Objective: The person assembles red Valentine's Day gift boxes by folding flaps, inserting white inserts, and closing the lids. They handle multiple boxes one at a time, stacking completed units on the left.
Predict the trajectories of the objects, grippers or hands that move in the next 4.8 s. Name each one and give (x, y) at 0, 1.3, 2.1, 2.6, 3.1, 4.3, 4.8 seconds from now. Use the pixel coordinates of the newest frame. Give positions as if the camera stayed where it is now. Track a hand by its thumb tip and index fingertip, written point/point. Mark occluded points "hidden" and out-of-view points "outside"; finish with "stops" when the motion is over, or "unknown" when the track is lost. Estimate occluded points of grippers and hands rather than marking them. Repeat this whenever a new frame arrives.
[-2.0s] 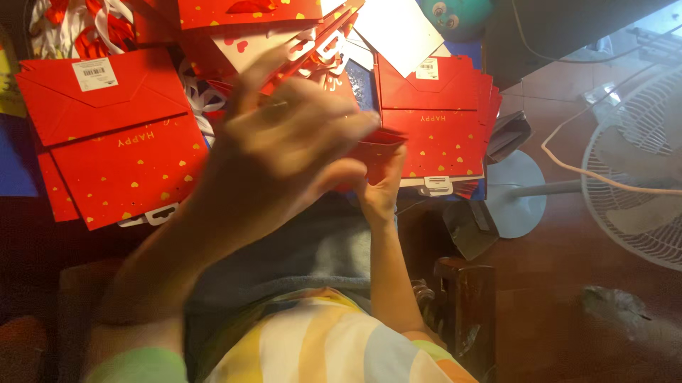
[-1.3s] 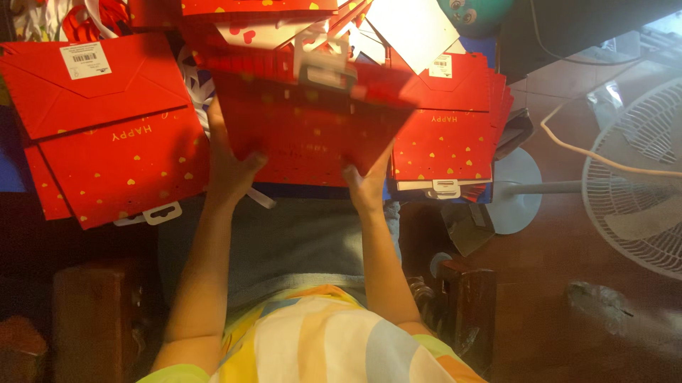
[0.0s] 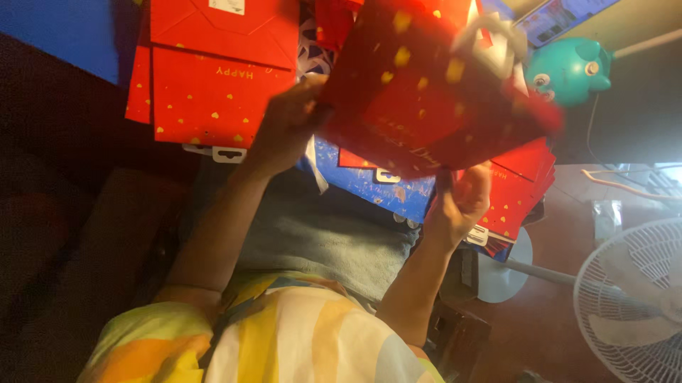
red Valentine's gift bag: (426, 94) (233, 65) (173, 45) stops
red Valentine's gift bag: (509, 186) (509, 186) (509, 186) (509, 186) (492, 183) (476, 171) (407, 126)
left hand: (333, 104)/(342, 81) (279, 114)/(256, 74) (272, 104)/(257, 69) (410, 209)/(422, 179) (454, 236)/(471, 207) (482, 151)/(478, 152) (400, 75)/(401, 53)
right hand: (443, 171)/(457, 158) (298, 92)/(299, 53) (367, 174)/(352, 164) (466, 219)/(456, 203) (512, 259)/(512, 245) (446, 204)/(456, 207) (361, 162)/(374, 168)

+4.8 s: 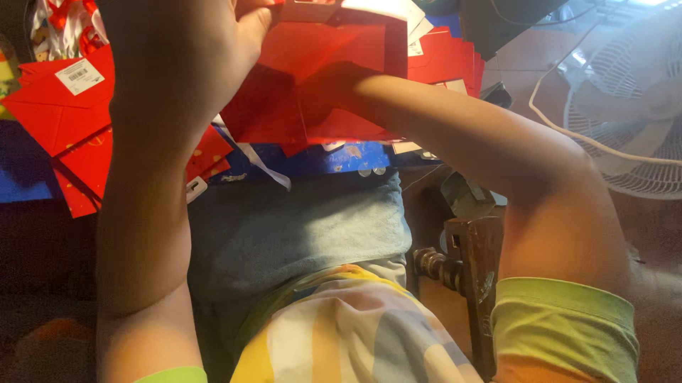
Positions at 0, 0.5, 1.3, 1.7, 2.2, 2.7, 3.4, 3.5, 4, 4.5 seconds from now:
red Valentine's gift bag: (314, 74) (298, 83) (297, 79) (299, 69) (281, 75) stops
stack of white card inserts: (389, 9) (389, 9) (389, 9) outside (378, 11) (376, 7) (377, 2) (377, 0) outside outside
left hand: (254, 24)/(236, 4) outside (242, 30)/(240, 2) (241, 21)/outside (313, 34)/outside (422, 100)/(412, 57) (399, 67)/(376, 26) (400, 65)/(376, 24) (399, 67)/(382, 31) (398, 65)/(384, 29)
right hand: (294, 124)/(309, 124) (290, 130)/(304, 129) (384, 16)/outside (374, 38)/outside (371, 40)/outside (376, 12)/outside (366, 21)/(398, 2) (368, 16)/outside outside outside

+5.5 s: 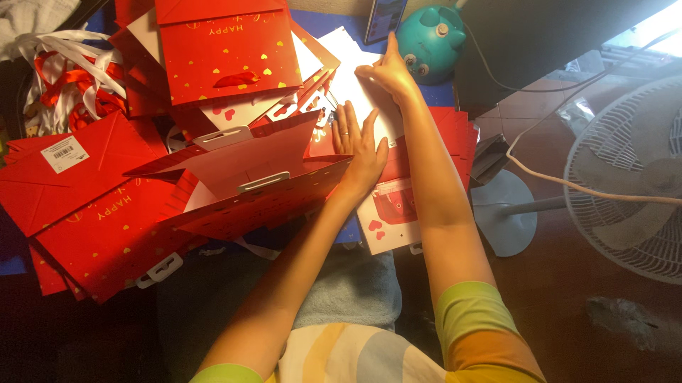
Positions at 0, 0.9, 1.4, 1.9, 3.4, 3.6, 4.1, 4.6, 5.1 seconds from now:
stack of white card inserts: (368, 90) (368, 94) (368, 94) (367, 93) (370, 91) (368, 89) (367, 92) (382, 65) (382, 90)
left hand: (386, 140)/(374, 109) (387, 139)/(380, 113) (387, 137)/(379, 110) (388, 136)/(379, 110) (389, 137)/(380, 110) (388, 136)/(380, 110) (389, 136)/(379, 108) (391, 132)/(371, 99) (385, 129)/(357, 94)
right hand: (350, 66)/(395, 20) (355, 57)/(400, 16) (353, 55)/(397, 18) (353, 56)/(394, 12) (353, 57)/(398, 15) (353, 54)/(396, 10) (351, 61)/(393, 20) (394, 50)/(397, 25) (389, 98)/(388, 79)

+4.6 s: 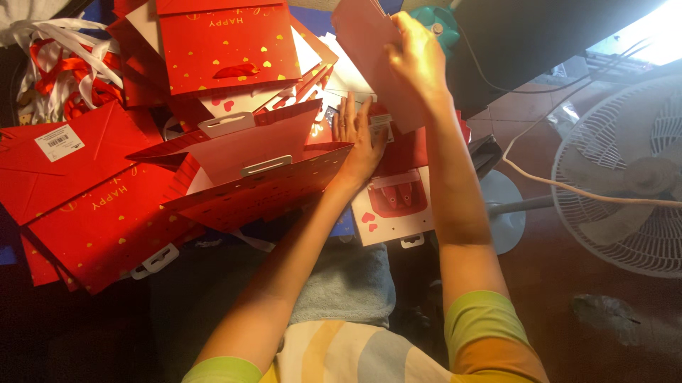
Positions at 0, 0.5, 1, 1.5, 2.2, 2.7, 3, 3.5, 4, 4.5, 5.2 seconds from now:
stack of white card inserts: (378, 62) (378, 87) (390, 43) (386, 34) (376, 87) (393, 80) (397, 87) (403, 109) (389, 130) (388, 132) (400, 153)
left hand: (386, 128)/(367, 95) (380, 125)/(353, 89) (380, 129)/(371, 96) (380, 132)/(374, 102) (379, 116)/(343, 79) (390, 115)/(357, 77) (392, 118)/(367, 90) (386, 108)/(379, 116) (369, 115)/(367, 104) (372, 118)/(369, 104) (392, 134)/(378, 109)
right hand: (389, 48)/(392, 24) (384, 94)/(383, 76) (391, 37)/(387, 23) (391, 32)/(387, 20) (382, 78)/(384, 76) (400, 58)/(400, 55) (410, 56)/(406, 51) (403, 62)/(404, 58) (381, 82)/(388, 55) (374, 94)/(395, 61) (389, 114)/(395, 66)

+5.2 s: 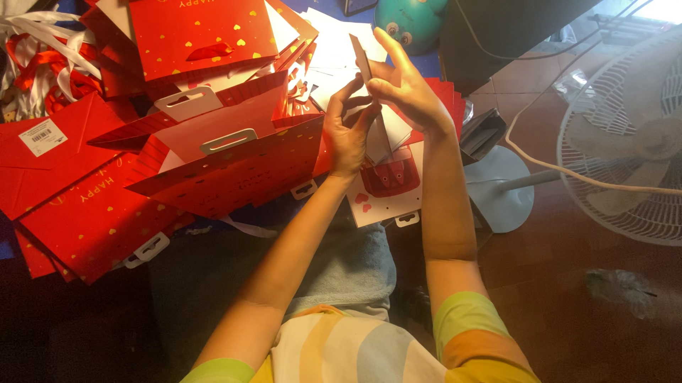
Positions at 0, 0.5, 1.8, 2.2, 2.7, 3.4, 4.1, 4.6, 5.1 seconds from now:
red Valentine's gift bag: (222, 145) (222, 145) (222, 145) (256, 147) (245, 155) (227, 142) (265, 149) (270, 152) (266, 160)
stack of white card inserts: (386, 126) (376, 125) (367, 131) stops
single white card insert: (364, 69) (379, 97) (408, 78) (446, 34) (242, 49) (207, 166) hidden hidden hidden
left hand: (377, 106)/(361, 80) (361, 103)/(349, 82) (348, 83)/(364, 75) (225, 118)/(211, 115) (183, 122)/(169, 119) (133, 166)/(110, 108) (177, 213)/(156, 149) (187, 224)/(165, 156) (164, 211)/(150, 149)
right hand: (371, 84)/(377, 33) (374, 85)/(390, 25) (425, 56)/(419, 63) (442, 18)/(413, 11) outside (280, 128)/(268, 108) (250, 152)/(259, 145) (243, 165)/(252, 158) (230, 198)/(240, 189)

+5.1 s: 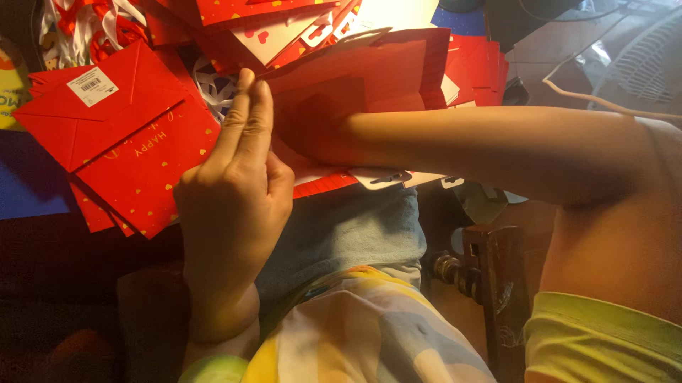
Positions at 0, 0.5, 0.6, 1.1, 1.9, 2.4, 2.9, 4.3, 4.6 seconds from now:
red Valentine's gift bag: (346, 106) (329, 126) (344, 95) (345, 83) (322, 80) (290, 149) (343, 139) (355, 149) (355, 158)
left hand: (261, 151)/(260, 81) (284, 119)/(238, 63) (284, 117)/(229, 62) (250, 91)/(251, 55) (278, 116)/(254, 84) (259, 129)/(244, 100) (283, 148)/(265, 133) (304, 154)/(283, 104) (301, 163)/(294, 116)
right hand: (290, 151)/(298, 143) (308, 114)/(312, 105) (422, 69)/(400, 16) (436, 101)/(470, 37) (386, 103)/(395, 61) (406, 200)/(399, 136) (446, 115)/(409, 80) (442, 101)/(389, 87) (452, 111)/(400, 105)

